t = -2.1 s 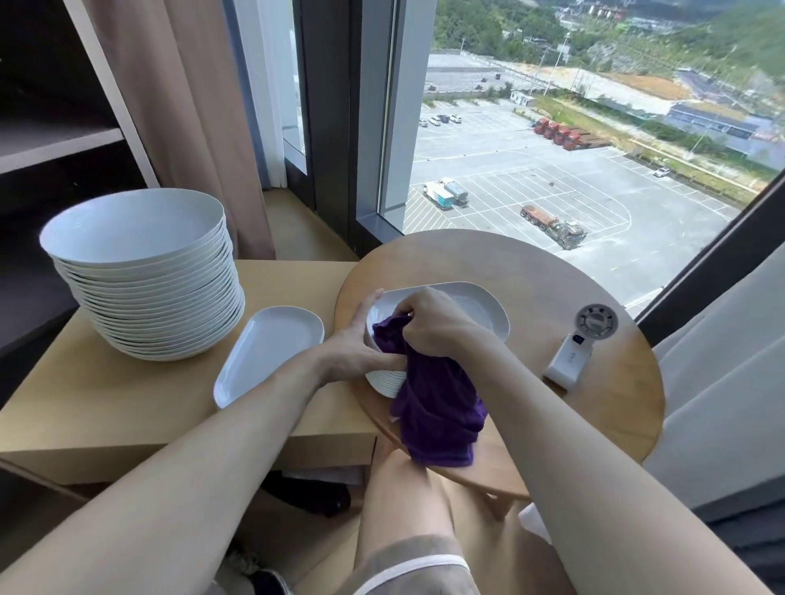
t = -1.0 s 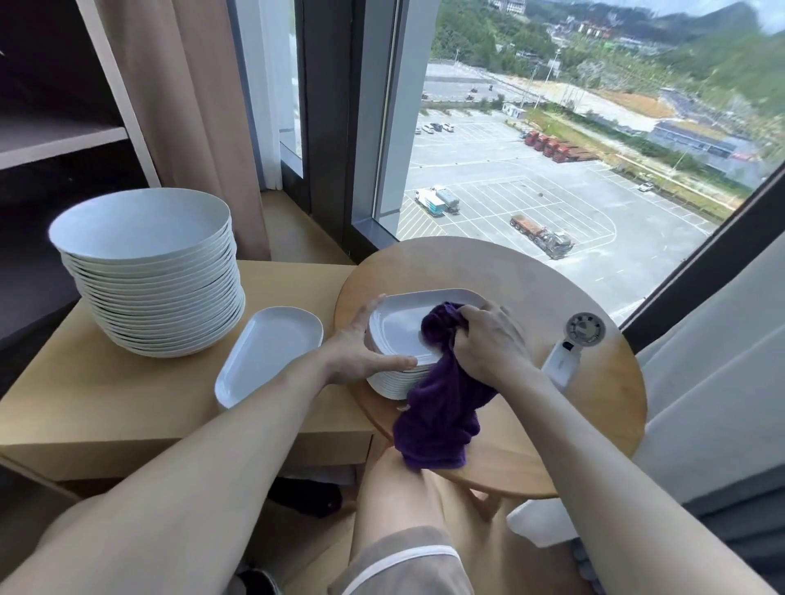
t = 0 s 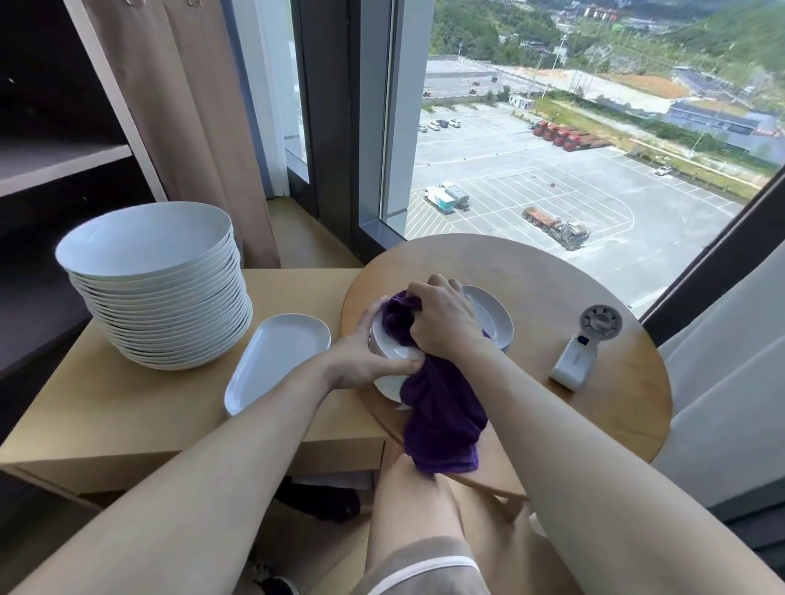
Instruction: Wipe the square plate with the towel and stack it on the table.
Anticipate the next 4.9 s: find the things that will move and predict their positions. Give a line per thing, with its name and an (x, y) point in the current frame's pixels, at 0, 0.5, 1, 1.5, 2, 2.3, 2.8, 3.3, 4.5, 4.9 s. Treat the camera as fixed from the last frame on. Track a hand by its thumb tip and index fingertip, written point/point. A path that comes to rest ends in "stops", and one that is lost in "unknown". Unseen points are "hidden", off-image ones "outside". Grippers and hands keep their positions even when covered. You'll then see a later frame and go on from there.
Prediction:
purple towel: (442, 402) (454, 401) (446, 411) (441, 412) (450, 405) (446, 413) (453, 411) (452, 412) (404, 410) (398, 426)
white rounded rectangular plate: (446, 321) (428, 326) (443, 320) (441, 318) (424, 325) (432, 325) (442, 325) (441, 322) (324, 341) (273, 372)
left hand: (424, 367)/(395, 296) (424, 372)/(390, 296) (425, 369)/(390, 294) (424, 370)/(390, 296) (426, 372)/(390, 297) (425, 373)/(390, 296) (418, 371)/(384, 286) (426, 370)/(392, 296) (329, 391)/(269, 379) (291, 408)/(234, 410)
right hand: (420, 314)/(405, 301) (468, 319)/(464, 312) (416, 331)/(431, 331) (415, 328)/(434, 322) (434, 322)/(465, 308) (445, 339)/(459, 331) (467, 356)/(484, 340) (457, 343)/(474, 329) (375, 372)/(392, 347) (369, 376)/(384, 358)

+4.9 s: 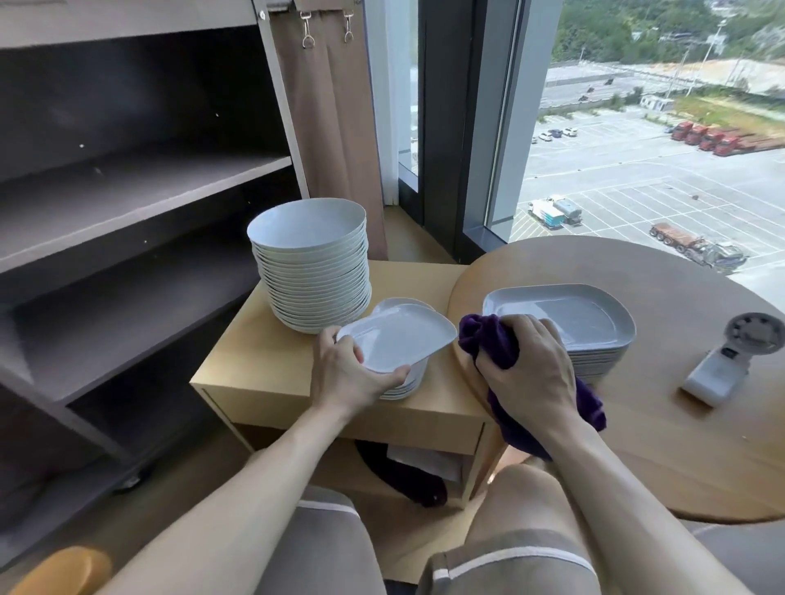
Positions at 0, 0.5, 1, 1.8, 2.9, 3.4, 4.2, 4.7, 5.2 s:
purple towel: (505, 399) (510, 401) (518, 401) (557, 396) (548, 403) (552, 393) (556, 404) (544, 396) (561, 395)
white rounded rectangular plate: (561, 315) (561, 315) (561, 315) (553, 315) (560, 308) (556, 309) (555, 306) (577, 301) (548, 310)
left hand: (407, 369)/(361, 365) (410, 372)/(359, 367) (420, 371)/(359, 354) (541, 349)/(505, 279) (540, 355)/(501, 286) (540, 352)/(502, 286) (538, 357)/(499, 285) (533, 354)/(516, 290) (537, 356)/(497, 288)
right hand: (480, 349)/(495, 334) (487, 347)/(501, 332) (490, 345)/(504, 333) (588, 321)/(596, 313) (514, 323)/(514, 325) (530, 301)/(525, 299) (553, 338)/(526, 323) (527, 318)/(502, 303) (582, 315)/(579, 305)

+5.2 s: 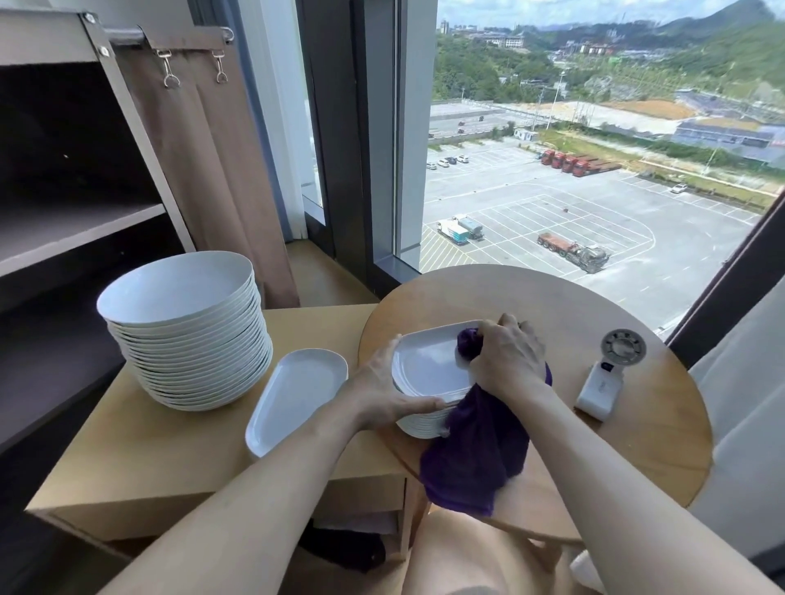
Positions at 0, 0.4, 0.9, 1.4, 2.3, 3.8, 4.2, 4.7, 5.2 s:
purple towel: (476, 436) (477, 448) (463, 445) (456, 439) (476, 446) (475, 450) (467, 451) (460, 441) (475, 438)
white rounded rectangular plate: (449, 358) (446, 357) (464, 347) (479, 349) (451, 357) (447, 358) (462, 349) (473, 351) (444, 361)
right hand: (483, 351)/(480, 341) (491, 379)/(465, 365) (429, 374)/(407, 372) (423, 348)/(408, 343) (473, 379)/(446, 378) (490, 376)/(484, 370) (433, 382)/(416, 372) (414, 351)/(406, 350) (473, 347)/(479, 336)

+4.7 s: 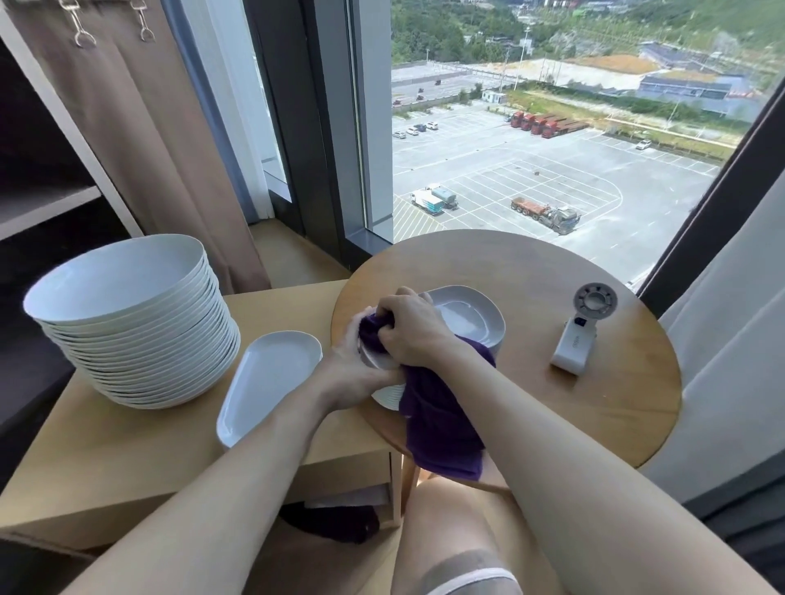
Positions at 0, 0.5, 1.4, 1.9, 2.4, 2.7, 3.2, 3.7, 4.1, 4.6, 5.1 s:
purple towel: (439, 411) (455, 407) (438, 420) (443, 414) (429, 419) (421, 431) (417, 438) (416, 438) (422, 430) (436, 417) (438, 420)
white rounded rectangular plate: (446, 319) (419, 332) (426, 322) (420, 320) (375, 321) (337, 332) (281, 376) (275, 379) (277, 376) (267, 379) (267, 379)
left hand: (411, 376)/(376, 306) (421, 376)/(373, 307) (419, 375)/(369, 305) (421, 373)/(377, 282) (387, 371)/(326, 355) (350, 377)/(283, 375) (293, 413)/(227, 427) (298, 416)/(232, 427) (310, 406)/(245, 404) (386, 399)/(379, 346) (384, 417)/(387, 362)
right hand: (386, 324)/(378, 324) (446, 315)/(452, 303) (442, 354)/(431, 334) (460, 339)/(450, 321) (429, 351)/(416, 333) (394, 368)/(381, 351) (388, 370)/(373, 356) (391, 372)/(373, 357) (396, 362)/(383, 348) (420, 356)/(428, 328) (432, 376)/(433, 333)

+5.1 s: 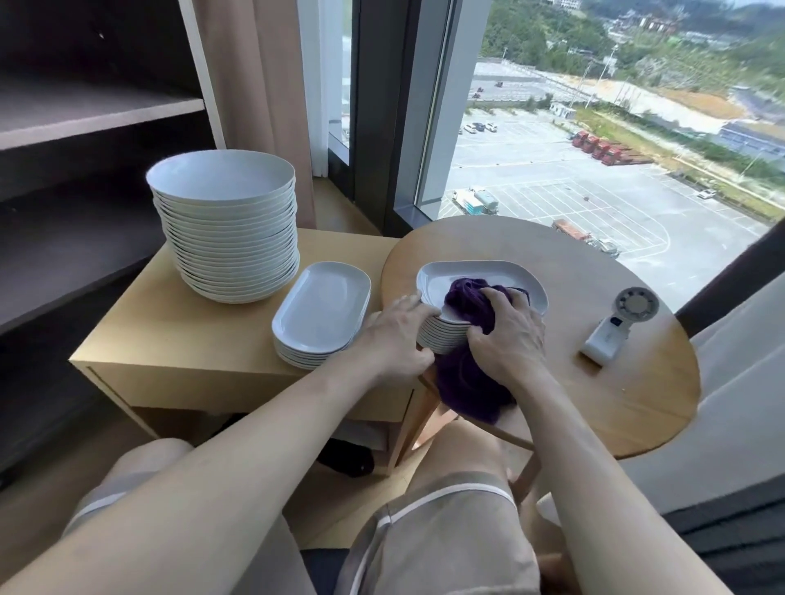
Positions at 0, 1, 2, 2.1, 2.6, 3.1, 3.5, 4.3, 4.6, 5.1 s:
purple towel: (469, 366) (478, 365) (466, 363) (463, 364) (497, 374) (481, 366) (471, 369) (503, 368) (503, 372) (480, 364)
white rounded rectangular plate: (481, 288) (473, 294) (497, 291) (498, 292) (467, 295) (478, 292) (491, 289) (470, 292) (468, 293) (490, 291)
left hand: (427, 346)/(437, 303) (476, 332)/(435, 259) (441, 327)/(450, 270) (444, 322)/(449, 267) (450, 328)/(435, 254) (450, 326)/(432, 254) (447, 322)/(441, 259) (453, 325)/(427, 256) (454, 329)/(430, 260) (445, 325)/(430, 258)
right hand: (474, 326)/(482, 291) (508, 312)/(506, 309) (432, 271)/(427, 267) (439, 265)/(431, 264) (516, 294)/(499, 289) (446, 292)/(447, 291) (421, 278)/(436, 271) (505, 282)/(511, 284) (494, 301)/(496, 304) (421, 286)/(432, 282)

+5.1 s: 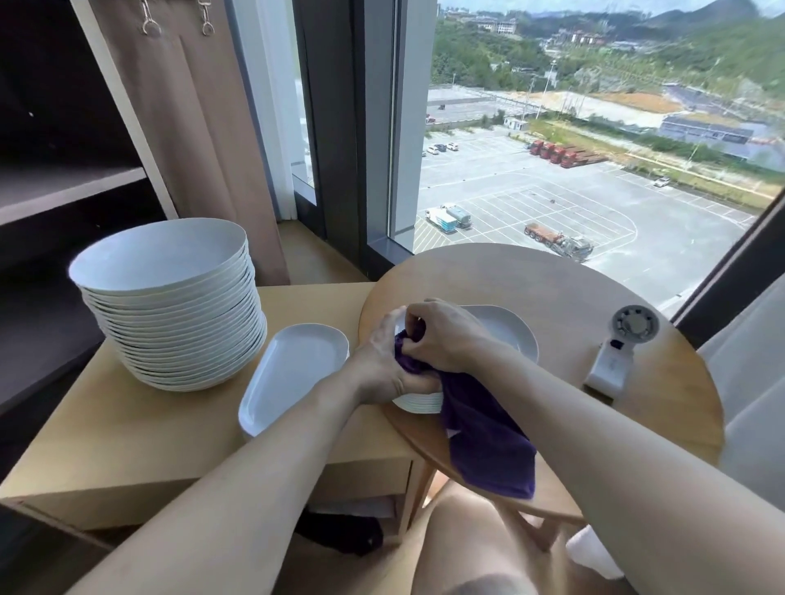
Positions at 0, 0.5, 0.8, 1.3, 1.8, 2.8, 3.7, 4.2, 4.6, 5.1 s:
purple towel: (483, 427) (472, 426) (494, 421) (497, 428) (473, 428) (504, 430) (478, 422) (497, 422) (487, 435) (483, 430)
white rounded rectangular plate: (481, 336) (486, 342) (451, 343) (449, 340) (480, 337) (452, 343) (466, 342) (452, 342) (454, 341) (459, 339)
right hand: (404, 344)/(415, 338) (425, 306)/(434, 309) (479, 312)/(487, 319) (465, 349)/(472, 351) (409, 326)/(415, 328) (483, 343)/(496, 348) (414, 319)/(424, 323) (484, 310)/(490, 316) (482, 342)/(491, 348) (489, 392)/(488, 350)

